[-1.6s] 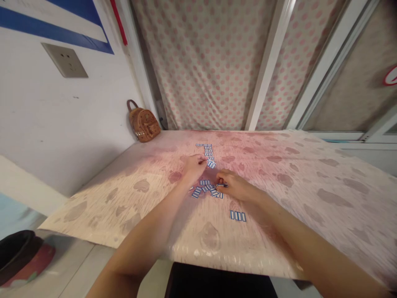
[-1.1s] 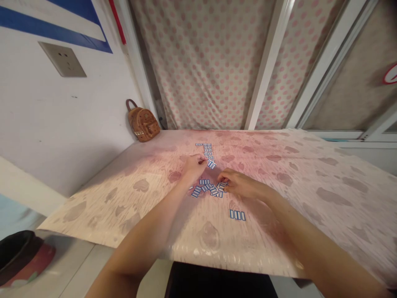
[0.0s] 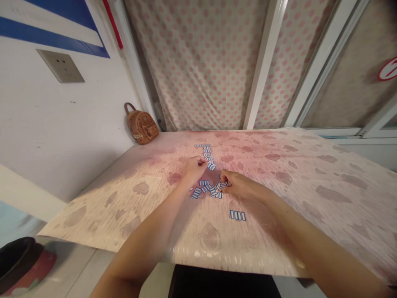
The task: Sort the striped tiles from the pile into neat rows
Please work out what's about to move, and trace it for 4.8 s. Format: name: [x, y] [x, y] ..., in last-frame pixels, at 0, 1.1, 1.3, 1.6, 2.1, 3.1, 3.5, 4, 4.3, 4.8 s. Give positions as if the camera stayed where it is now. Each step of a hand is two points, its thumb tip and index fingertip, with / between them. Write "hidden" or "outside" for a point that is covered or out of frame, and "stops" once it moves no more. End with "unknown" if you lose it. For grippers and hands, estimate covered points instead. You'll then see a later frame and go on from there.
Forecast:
blue-and-white striped tile: [212, 166] [214, 162] [217, 161] [220, 162] [223, 162] [222, 163] [223, 163] [224, 162] [222, 163] [212, 157]
blue-and-white striped tile: [224, 185] [227, 161] [226, 160] [225, 162] [224, 162] [223, 163] [223, 163] [224, 162] [222, 163] hidden
left hand: [206, 164]/[208, 163] [210, 161]/[210, 162] [213, 161]/[212, 162] [216, 161]/[217, 161] [219, 163]/[219, 162] [218, 162]/[219, 163] [219, 162]/[220, 163] [220, 162]/[220, 163] [218, 162]/[218, 163] [208, 156]/[208, 157]
right hand: [223, 189]/[224, 184] [227, 164]/[227, 168] [225, 164]/[225, 170] [226, 165]/[227, 173] [226, 166]/[226, 176] [226, 167]/[227, 158] [225, 166]/[220, 159] [229, 161]/[228, 167] [230, 162]/[227, 167] [222, 186]/[219, 183]

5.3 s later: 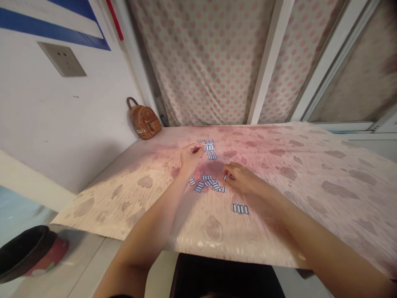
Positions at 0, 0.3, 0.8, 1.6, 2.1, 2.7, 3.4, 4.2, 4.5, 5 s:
blue-and-white striped tile: [210, 148] [209, 147] [209, 148] [213, 151] [223, 156] [226, 158] stops
blue-and-white striped tile: hidden [215, 184] [217, 183] [220, 166] [224, 160] [227, 159] stops
left hand: [206, 148]/[206, 149] [204, 147]/[204, 147] [205, 148]/[206, 149] [209, 150]/[209, 151] [219, 156]/[220, 157] [222, 157]/[222, 158] stops
right hand: [229, 178]/[224, 177] [217, 186]/[220, 182] [214, 187]/[219, 184] [224, 169]/[223, 172] [232, 160]/[232, 166] [235, 159]/[238, 166] [234, 159]/[238, 166] [228, 162]/[223, 154] stops

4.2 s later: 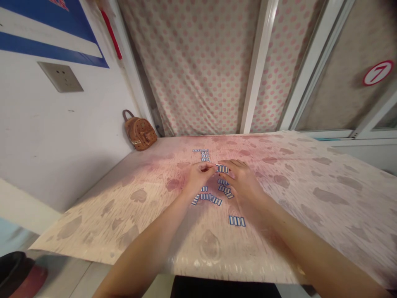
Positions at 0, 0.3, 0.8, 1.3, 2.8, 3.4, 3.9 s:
blue-and-white striped tile: [223, 169] [223, 169] [223, 168] [222, 168] [207, 160] [211, 164] [205, 161]
left hand: [218, 168]/[217, 169] [218, 167]/[218, 169] [219, 167]/[219, 168] [217, 166]/[217, 167] [203, 159]/[203, 160] [208, 163]/[208, 164] [203, 159]/[200, 161]
right hand: [222, 172]/[218, 164] [223, 172]/[218, 165] [223, 172]/[219, 164] [224, 171]/[221, 165] [220, 195]/[219, 194] [225, 169]/[226, 174] [235, 198]/[236, 199]

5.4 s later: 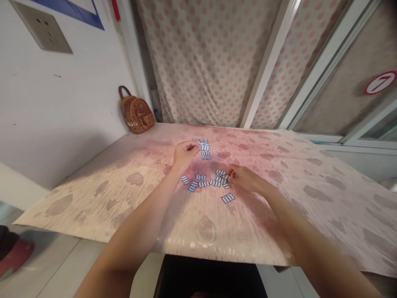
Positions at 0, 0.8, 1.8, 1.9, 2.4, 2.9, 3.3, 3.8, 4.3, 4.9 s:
blue-and-white striped tile: [205, 147] [206, 150] [207, 151] [207, 151] [208, 152] [208, 151] [207, 150] [207, 151] [207, 151] [220, 160]
blue-and-white striped tile: hidden hidden hidden hidden [220, 182] [220, 182] [220, 182] [219, 182] [218, 178] [226, 163]
blue-and-white striped tile: [221, 173] [221, 170] [228, 174] [230, 173] [238, 168] [220, 174] stops
left hand: [200, 147]/[200, 147] [201, 149]/[202, 150] [202, 150]/[203, 151] [202, 150]/[203, 151] [202, 150]/[203, 151] [202, 150]/[203, 151] [201, 149]/[202, 150] [201, 149]/[202, 150] [201, 150]/[202, 150] [215, 158]/[216, 159]
right hand: [231, 180]/[228, 177] [225, 170]/[227, 174] [235, 172]/[232, 169] [237, 172]/[233, 170] [246, 166]/[241, 163] [230, 169]/[227, 167] [223, 184]/[223, 181] [225, 185]/[224, 182] [224, 182]/[221, 180] [231, 164]/[229, 169]

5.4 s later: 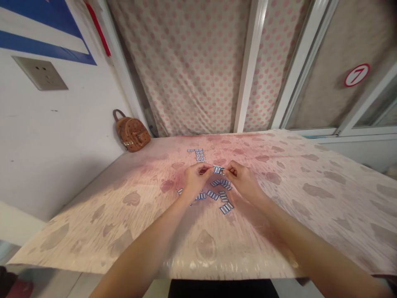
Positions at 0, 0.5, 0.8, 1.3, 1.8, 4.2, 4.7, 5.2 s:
blue-and-white striped tile: [218, 170] [219, 170] [220, 170] [220, 169] [221, 169] [192, 152] stops
left hand: [214, 169]/[215, 169] [215, 171]/[216, 170] [214, 169]/[215, 170] [215, 167]/[215, 168] [215, 168]/[217, 168] [191, 152]/[186, 152] unknown
right hand: [225, 171]/[228, 176] [225, 171]/[226, 175] [221, 175]/[217, 160] [220, 174]/[217, 165] [225, 161]/[222, 171] [223, 171]/[218, 174] [222, 172]/[218, 175] [228, 167]/[223, 169]

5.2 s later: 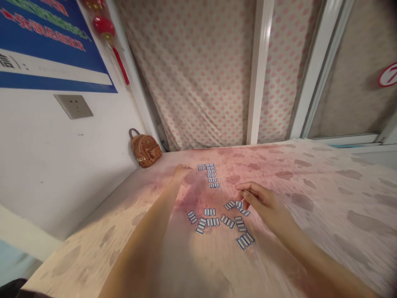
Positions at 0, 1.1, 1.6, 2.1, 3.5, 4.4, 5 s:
blue-and-white striped tile: [210, 212] [211, 213] [230, 207] [237, 193] [219, 196] [217, 194] [221, 194]
blue-and-white striped tile: [228, 221] [228, 221] [228, 221] [227, 219] [219, 194] [217, 192] [221, 192]
blue-and-white striped tile: [240, 224] [240, 224] [240, 224] [240, 224] [240, 223] [240, 222] [235, 201]
right hand: [243, 191]/[238, 192] [246, 189]/[242, 191] [233, 201]/[236, 204] [243, 190]/[244, 195] [240, 223]/[237, 219] [246, 223]/[244, 220] [238, 204]/[241, 205]

